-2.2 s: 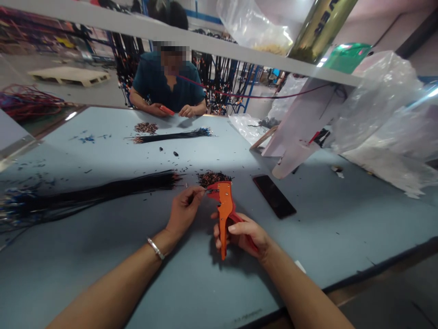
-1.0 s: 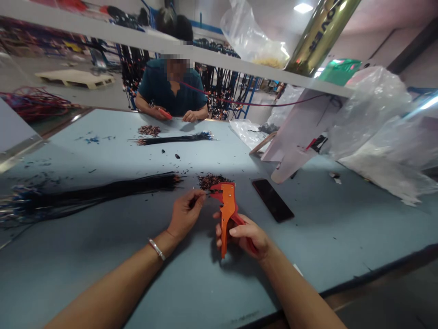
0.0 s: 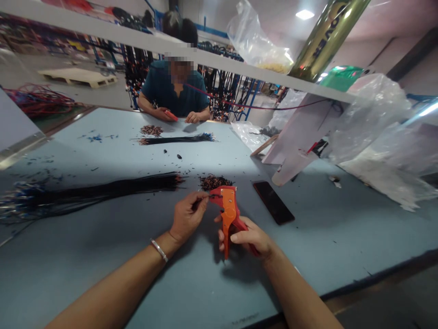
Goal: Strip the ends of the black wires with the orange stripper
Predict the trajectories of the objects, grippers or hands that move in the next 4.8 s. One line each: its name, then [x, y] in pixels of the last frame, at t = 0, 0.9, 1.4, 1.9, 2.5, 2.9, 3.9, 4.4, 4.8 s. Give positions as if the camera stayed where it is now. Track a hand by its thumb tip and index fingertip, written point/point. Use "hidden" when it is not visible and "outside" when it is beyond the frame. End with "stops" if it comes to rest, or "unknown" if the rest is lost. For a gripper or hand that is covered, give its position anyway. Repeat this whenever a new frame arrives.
orange and red wire stripper: [230, 211] [232, 210] [233, 213] [236, 214] stops
left hand: [206, 199]/[209, 199] [206, 199]/[209, 199] [207, 200]/[210, 202] [209, 204]/[212, 205] stops
right hand: [232, 240]/[217, 222] [235, 238]/[220, 222] [236, 243]/[220, 224] [239, 244]/[222, 227] [240, 244]/[226, 231] [241, 245]/[227, 233] [241, 245]/[227, 231] [239, 242]/[231, 236] [239, 243]/[232, 239]

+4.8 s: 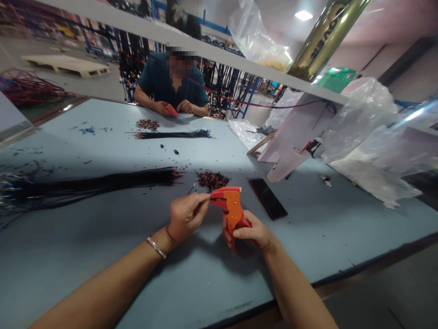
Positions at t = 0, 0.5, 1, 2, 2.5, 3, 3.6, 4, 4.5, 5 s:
orange and red wire stripper: [234, 209] [234, 209] [233, 210] [234, 199] [228, 204] [234, 199] [214, 207] [214, 203] [215, 200] [214, 199]
thin black wire: [209, 197] [210, 198] [208, 197] [198, 186] [204, 189] [206, 189] [197, 193] stops
left hand: [208, 200]/[212, 200] [208, 200]/[211, 200] [207, 199]/[210, 199] [197, 188]/[197, 191] [202, 191]/[203, 194] [204, 192]/[205, 196] [215, 199]/[211, 201] [216, 199]/[214, 200] stops
right hand: [235, 236]/[228, 233] [235, 232]/[229, 231] [231, 231]/[229, 232] [229, 210]/[227, 212] [227, 222]/[219, 218] [227, 217]/[224, 211] [222, 214]/[219, 196] [222, 211]/[217, 193] [222, 211]/[217, 195] [221, 210]/[217, 198]

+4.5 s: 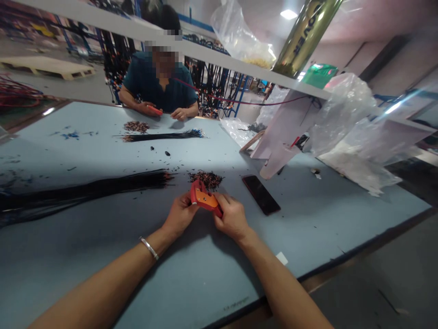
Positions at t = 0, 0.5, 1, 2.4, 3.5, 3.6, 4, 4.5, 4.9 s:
orange and red wire stripper: [209, 200] [208, 199] [207, 199] [224, 194] [231, 193] stops
thin black wire: [191, 195] [190, 195] [190, 194] [208, 201] stops
right hand: [216, 210]/[211, 195] [216, 210]/[211, 198] [214, 208]/[212, 202] [222, 208]/[214, 199] [237, 194]/[228, 190] stops

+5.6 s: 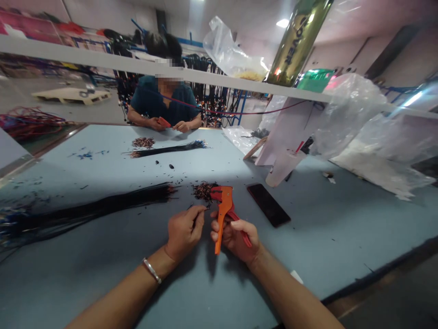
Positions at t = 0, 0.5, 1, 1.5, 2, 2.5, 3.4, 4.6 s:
orange and red wire stripper: [224, 209] [229, 206] [231, 204] [230, 204] [237, 202] [243, 198] [248, 196] [222, 213]
thin black wire: [207, 208] [217, 213] [220, 216] [218, 215] [215, 216] [216, 213] [213, 209] [195, 201]
left hand: [202, 212]/[206, 211] [210, 219]/[214, 212] [211, 223]/[220, 214] [210, 229]/[222, 210] [211, 217]/[211, 217] [207, 214]/[209, 216] [203, 211]/[203, 217] [196, 203]/[196, 208]
right hand: [232, 223]/[217, 217] [229, 228]/[218, 218] [230, 223]/[220, 211] [230, 222]/[219, 216] [237, 215]/[227, 206] [242, 213]/[233, 203] [247, 208]/[237, 201] [226, 242]/[214, 225]

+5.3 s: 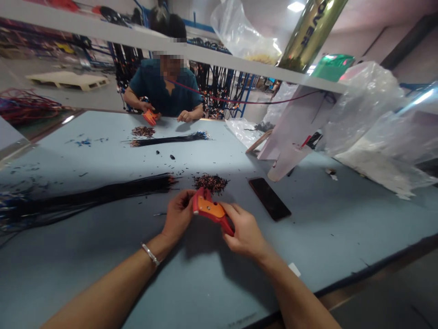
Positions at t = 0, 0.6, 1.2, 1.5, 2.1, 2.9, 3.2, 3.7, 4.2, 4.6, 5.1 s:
orange and red wire stripper: [214, 211] [211, 211] [212, 210] [213, 211] [218, 207] [225, 207] [225, 208] [230, 210] stops
thin black wire: [193, 196] [192, 194] [193, 194] [194, 194] [199, 192] [201, 195] [203, 196] [205, 200] stops
left hand: [201, 199]/[200, 199] [201, 195]/[199, 196] [203, 197]/[201, 195] [203, 199]/[202, 197] [200, 194]/[199, 196] [202, 197]/[201, 200] [203, 199]/[203, 203] [204, 203]/[206, 206] stops
right hand: [226, 231]/[216, 204] [227, 229]/[215, 203] [225, 226]/[217, 203] [226, 228]/[218, 205] [225, 224]/[220, 206] [230, 228]/[219, 219] [231, 228]/[220, 221] [236, 235]/[223, 224] [239, 238]/[224, 227] stops

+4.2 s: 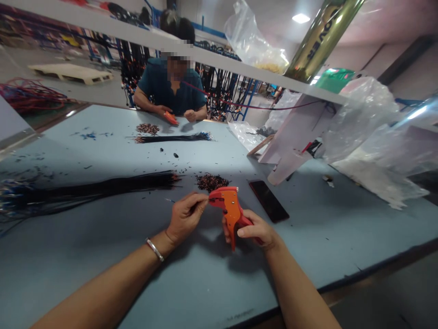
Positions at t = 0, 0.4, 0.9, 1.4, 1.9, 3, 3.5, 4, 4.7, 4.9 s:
right hand: [239, 235]/[225, 225] [239, 235]/[225, 224] [240, 235]/[224, 222] [240, 235]/[225, 223] [240, 235]/[225, 222] [232, 230]/[224, 225] [232, 230]/[223, 225] [230, 229]/[225, 225] [222, 227]/[222, 227] [219, 224]/[225, 228]

